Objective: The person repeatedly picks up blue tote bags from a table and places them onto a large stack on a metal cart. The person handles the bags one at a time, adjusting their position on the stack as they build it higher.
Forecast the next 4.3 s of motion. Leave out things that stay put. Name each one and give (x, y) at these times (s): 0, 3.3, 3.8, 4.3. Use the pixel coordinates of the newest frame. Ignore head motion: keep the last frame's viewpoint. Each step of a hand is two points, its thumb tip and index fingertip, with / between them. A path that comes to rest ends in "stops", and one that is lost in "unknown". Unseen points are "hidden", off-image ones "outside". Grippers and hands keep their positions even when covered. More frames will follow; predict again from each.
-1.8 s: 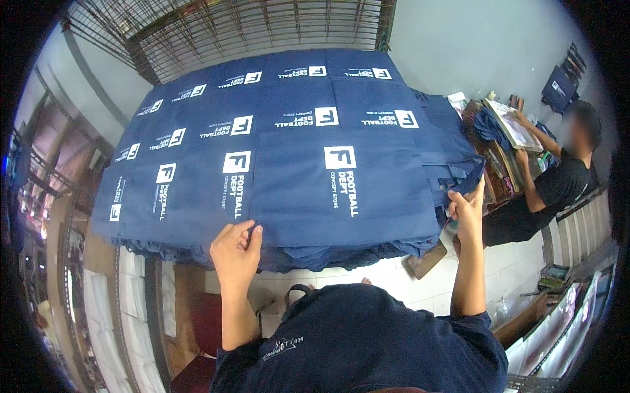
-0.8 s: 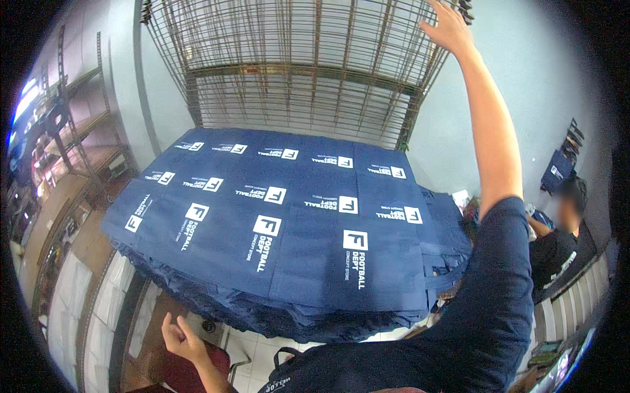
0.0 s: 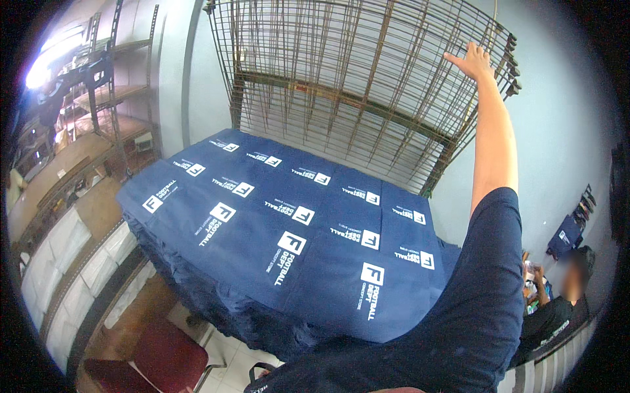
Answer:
hinged wire rack shelf: (349, 88) (310, 229) stops
navy printed tote bag: hidden (446, 307) (470, 316) (524, 260)
right hand: (445, 56)/(469, 41) (437, 337)/(441, 341) (486, 312)/(483, 311) (544, 248)/(545, 209)

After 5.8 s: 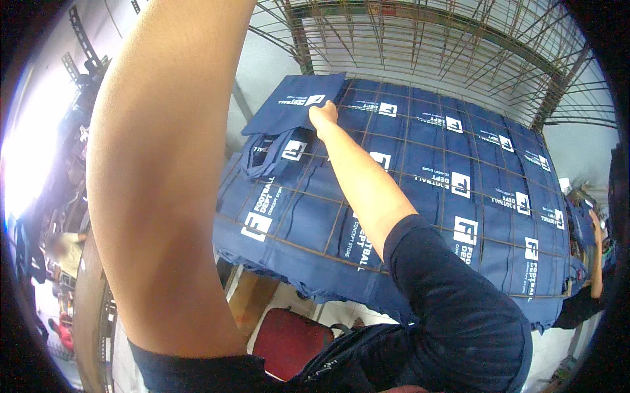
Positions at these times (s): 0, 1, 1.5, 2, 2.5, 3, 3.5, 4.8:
navy printed tote bag: (293, 105) (302, 100) (322, 96) stops
navy printed tote bag: hidden hidden hidden (563, 244) (555, 246) (572, 266) hidden (375, 110)
right hand: (314, 111)/(323, 106) (315, 101)/(336, 93) (485, 111)/(467, 89) (590, 254)/(588, 257) (542, 257)/(539, 260) (577, 266)/(582, 273) unknown

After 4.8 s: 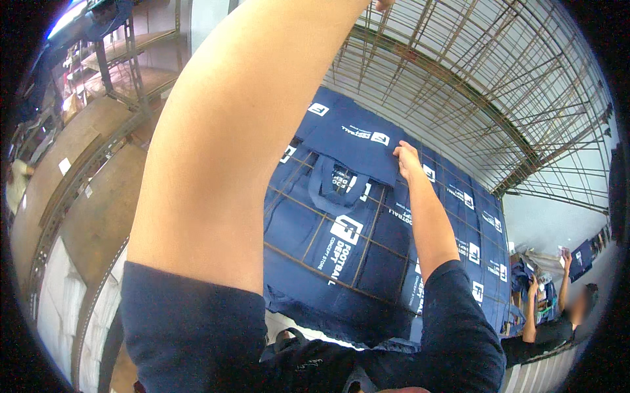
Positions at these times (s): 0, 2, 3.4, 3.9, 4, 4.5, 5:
navy printed tote bag: hidden (505, 302) (537, 307) (569, 298) (553, 286) (448, 176) (412, 166)
left hand: (378, 4)/outside (509, 52)/(525, 42) unknown
right hand: (391, 151)/(397, 139) (494, 331)/(493, 331) (547, 302)/(557, 292) (575, 290)/(574, 252) (568, 290)/(564, 247) (480, 209)/(477, 178) (444, 185)/(445, 173)

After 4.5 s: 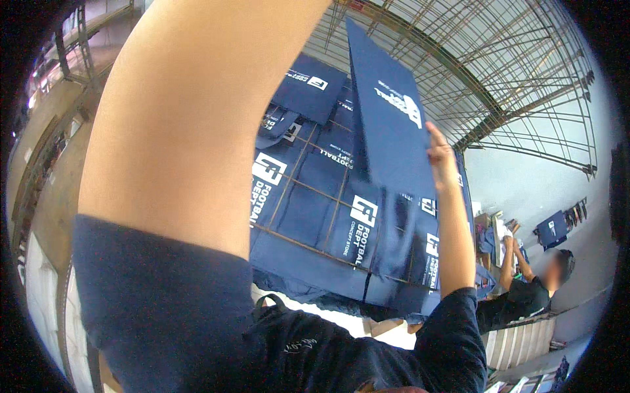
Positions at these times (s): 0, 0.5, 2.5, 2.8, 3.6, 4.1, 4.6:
navy printed tote bag: (389, 113) (358, 112) stops
navy printed tote bag: hidden hidden (450, 255) (454, 260) (527, 265) (557, 218) (458, 191)
right hand: (432, 153)/(429, 121) (396, 133)/(398, 121) (445, 269)/(439, 272) (453, 280)/(448, 280) (534, 259)/(544, 256) (579, 227)/(593, 200) (508, 190)/(509, 160)

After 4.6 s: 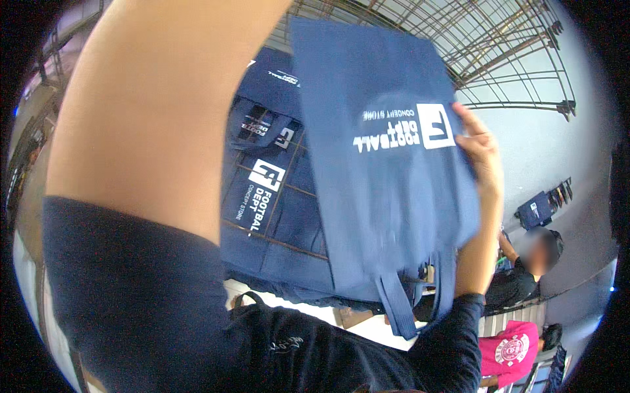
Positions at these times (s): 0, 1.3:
navy printed tote bag: (389, 147) (345, 110)
right hand: (455, 140)/(453, 105) (378, 120)/(382, 112)

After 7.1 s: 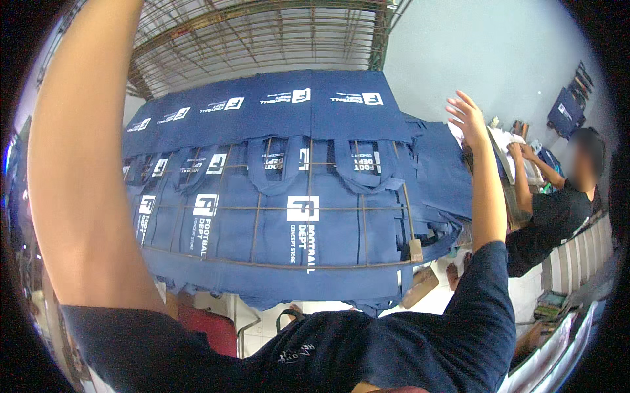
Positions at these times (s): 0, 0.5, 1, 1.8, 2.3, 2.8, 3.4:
navy printed tote bag: hidden hidden (514, 152) (460, 190) (513, 196) (445, 175) (85, 268)
right hand: (458, 104)/(455, 94) (406, 288)/(401, 288) (455, 235)/(452, 236) (445, 195)/(451, 203) (528, 197)/(542, 198) (136, 190)/(180, 13) (48, 200)/(47, 177)

